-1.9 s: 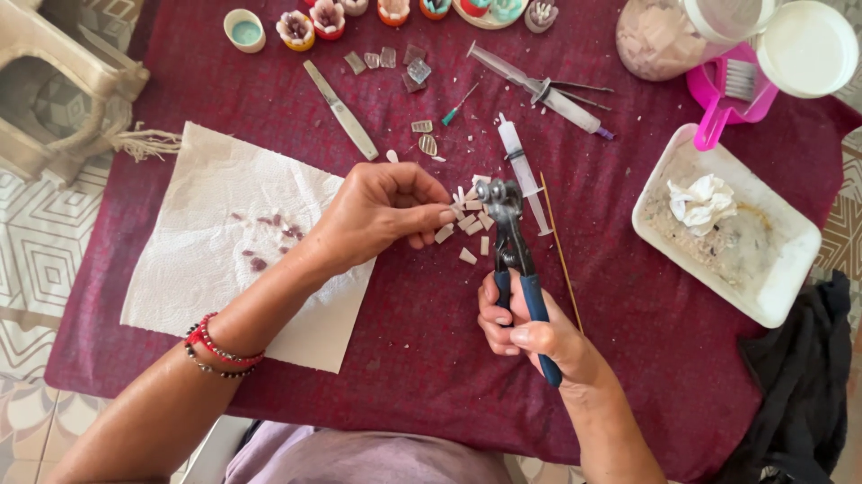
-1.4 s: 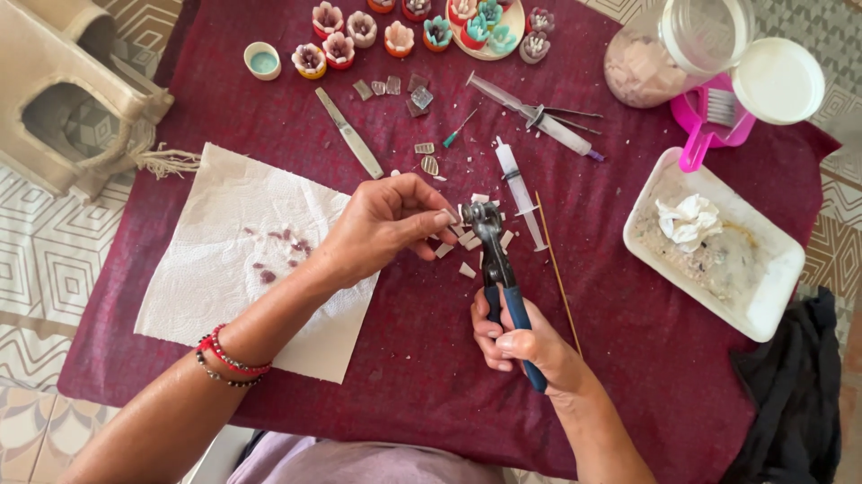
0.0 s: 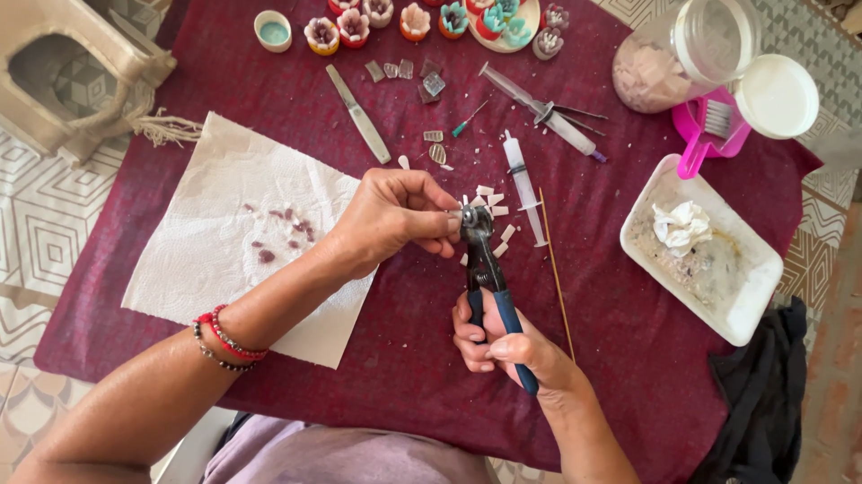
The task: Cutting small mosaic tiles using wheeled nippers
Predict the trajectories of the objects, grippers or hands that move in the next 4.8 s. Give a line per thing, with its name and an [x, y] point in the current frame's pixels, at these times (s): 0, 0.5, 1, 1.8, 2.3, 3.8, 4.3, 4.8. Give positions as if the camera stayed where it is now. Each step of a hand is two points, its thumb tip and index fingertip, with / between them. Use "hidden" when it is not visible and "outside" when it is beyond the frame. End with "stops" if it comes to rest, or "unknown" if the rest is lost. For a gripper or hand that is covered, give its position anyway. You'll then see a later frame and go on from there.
blue-handled wheeled nippers: [488, 280] [484, 279] [484, 277] [488, 281] [489, 281] [591, 286] [509, 270] [495, 280]
left hand: [459, 226]/[460, 212] [457, 226]/[456, 212] [458, 222]/[451, 214] [458, 223]/[453, 214] [458, 224]/[452, 217] [463, 209]/[461, 214] [466, 215]/[463, 207] [462, 216]/[453, 210]
right hand: [489, 356]/[456, 314] [481, 350]/[456, 316] [473, 335]/[472, 324] [492, 349]/[467, 325] [492, 348]/[473, 325] [543, 367]/[526, 311] [507, 328]/[482, 307] [505, 347]/[463, 323]

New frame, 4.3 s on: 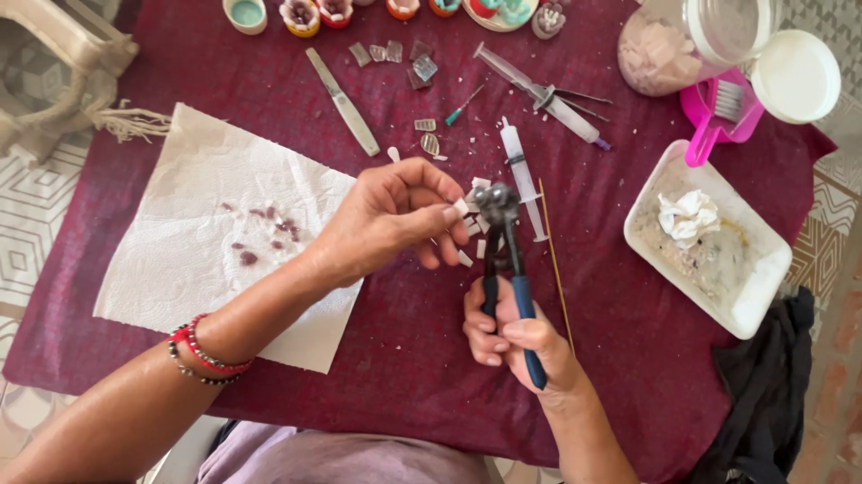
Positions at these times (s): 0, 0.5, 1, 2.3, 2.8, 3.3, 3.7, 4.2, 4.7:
blue-handled wheeled nippers: [506, 269] [491, 281] stops
small pale mosaic tile: [461, 207] [453, 209] [455, 212] [449, 228] [446, 228] [447, 230] [446, 230] [445, 230] [450, 223]
left hand: [459, 211]/[456, 203] [455, 213]/[446, 206] [455, 215]/[453, 210] [446, 228]/[441, 224] [441, 230]/[440, 221] [439, 231]/[440, 224] [436, 231]/[439, 222] [436, 233]/[438, 226] [446, 225]/[435, 218]
right hand: [504, 331]/[478, 308] [502, 353]/[458, 325] [503, 352]/[467, 327] [502, 357]/[474, 333] [499, 360]/[476, 335] [500, 364]/[475, 338] [496, 361]/[477, 335] [491, 363]/[479, 336] [499, 359]/[467, 334]

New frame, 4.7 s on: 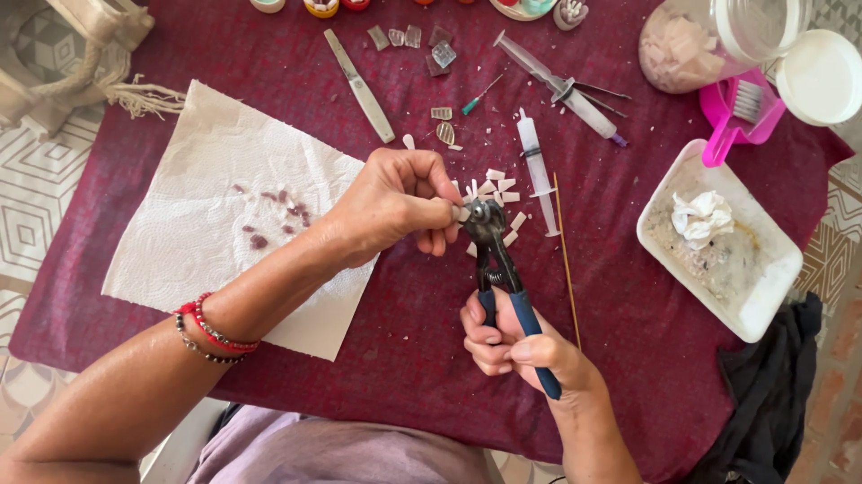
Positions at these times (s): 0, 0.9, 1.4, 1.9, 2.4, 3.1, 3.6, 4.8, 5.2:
blue-handled wheeled nippers: [500, 278] [499, 276] [500, 276] [499, 275] [499, 275] [503, 282] [501, 281] [520, 275] [523, 272]
left hand: [459, 215]/[449, 207] [461, 214]/[449, 207] [465, 210]/[451, 204] [465, 209]/[450, 204] [468, 207]/[451, 205] [465, 221]/[452, 214] [454, 221]/[449, 213] [466, 214]/[471, 194] [459, 203]/[443, 192]
right hand: [509, 352]/[476, 326] [501, 349]/[487, 324] [511, 347]/[468, 322] [505, 348]/[481, 324] [510, 348]/[483, 324] [531, 353]/[488, 331] [518, 354]/[487, 331] [532, 355]/[491, 318] [533, 347]/[502, 315]

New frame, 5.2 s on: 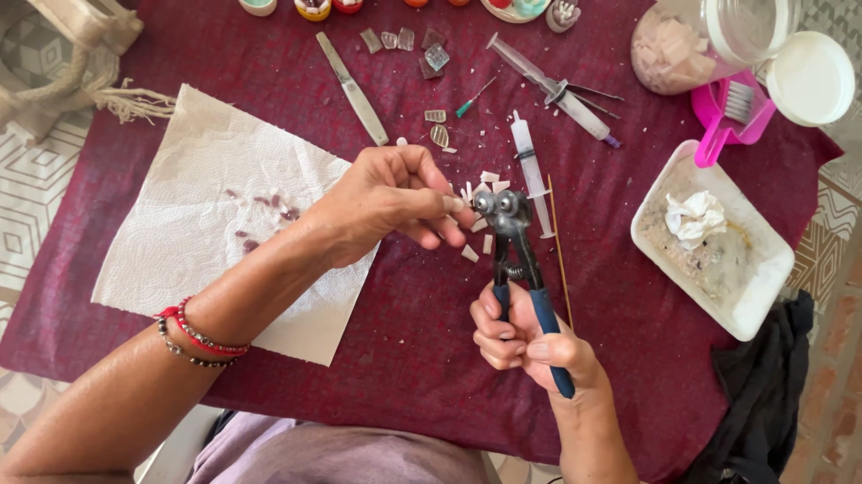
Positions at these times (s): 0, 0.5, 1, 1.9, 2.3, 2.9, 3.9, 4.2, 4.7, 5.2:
blue-handled wheeled nippers: [519, 274] [503, 277] [496, 281] [492, 277] [494, 281] [486, 278] stops
left hand: [454, 206]/[438, 195] [462, 211]/[470, 202] [458, 219]/[443, 203] [452, 218]/[451, 200] [454, 224]/[454, 206] [454, 219]/[444, 207] [458, 226]/[444, 208] [456, 224]/[445, 207] stops
right hand: [530, 350]/[498, 318] [516, 353]/[483, 327] [510, 357]/[477, 328] [483, 345]/[473, 321] [502, 358]/[466, 320] [476, 337]/[481, 325] [489, 347]/[475, 326] [483, 342]/[473, 324] [483, 354]/[466, 326] [478, 344]/[470, 326]

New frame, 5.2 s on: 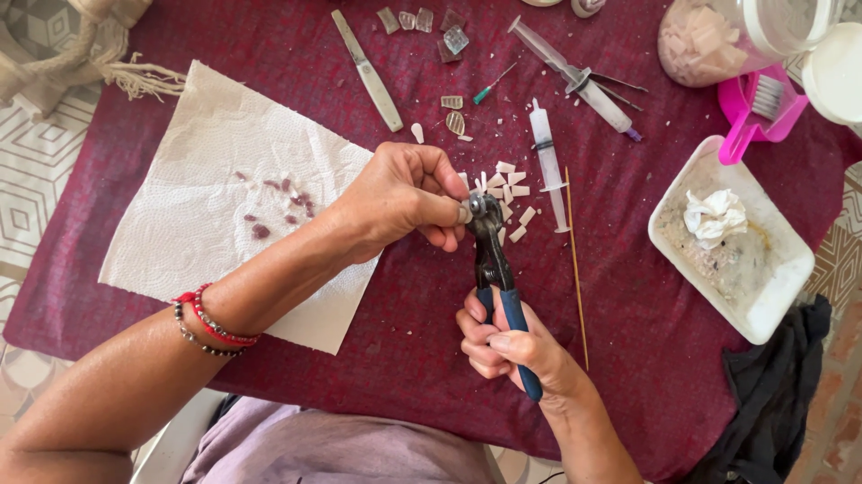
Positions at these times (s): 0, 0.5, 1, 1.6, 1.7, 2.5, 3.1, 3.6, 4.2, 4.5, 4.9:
blue-handled wheeled nippers: [494, 276] [495, 274] [500, 275] [497, 274] [496, 274] [531, 261] [528, 261] [526, 266] [511, 268] [503, 274] [502, 273]
small pale mosaic tile: [465, 210] [466, 211] [469, 213] [470, 212] [470, 212] [478, 205] [477, 185] [481, 185] [471, 198] stops
left hand: [463, 218]/[458, 200] [470, 217]/[459, 201] [472, 220]/[461, 202] [473, 221]/[459, 201] [473, 220]/[460, 201] [474, 213]/[491, 182] [482, 186]/[468, 181] [481, 196]/[499, 177] [474, 201]/[468, 181] [468, 207]/[463, 189] [470, 209]/[465, 192]
right hand: [488, 338]/[479, 320] [483, 345]/[481, 323] [496, 350]/[480, 321] [495, 350]/[476, 320] [492, 349]/[476, 319] [530, 338]/[497, 296] [527, 335]/[500, 306] [525, 342]/[495, 306] [522, 341]/[488, 311] [515, 350]/[478, 318] [510, 346]/[485, 317]

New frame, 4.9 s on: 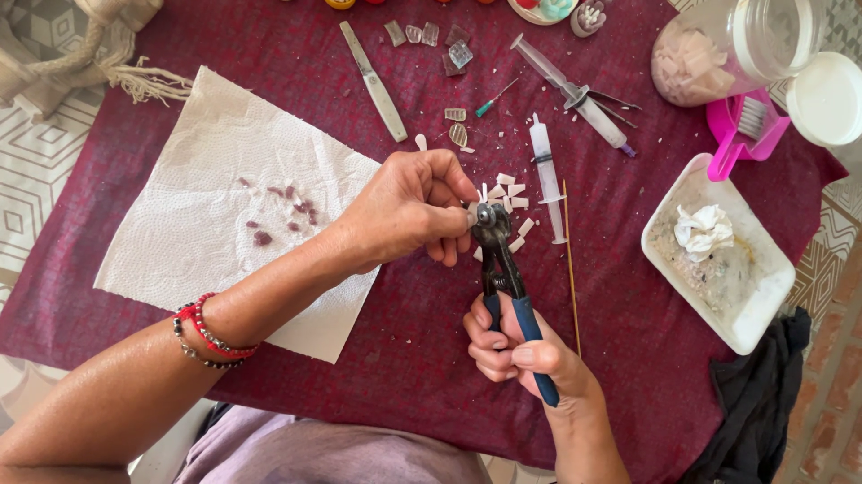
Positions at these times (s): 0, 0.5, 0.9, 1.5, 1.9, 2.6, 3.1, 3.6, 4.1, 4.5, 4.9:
right hand: [514, 356]/[486, 328] [505, 361]/[483, 330] [494, 351]/[485, 330] [499, 363]/[481, 330] [498, 360]/[481, 331] [503, 364]/[479, 331] [492, 355]/[485, 330] [515, 355]/[481, 328] [517, 356]/[481, 329] [508, 355]/[478, 330] [495, 353]/[480, 329]

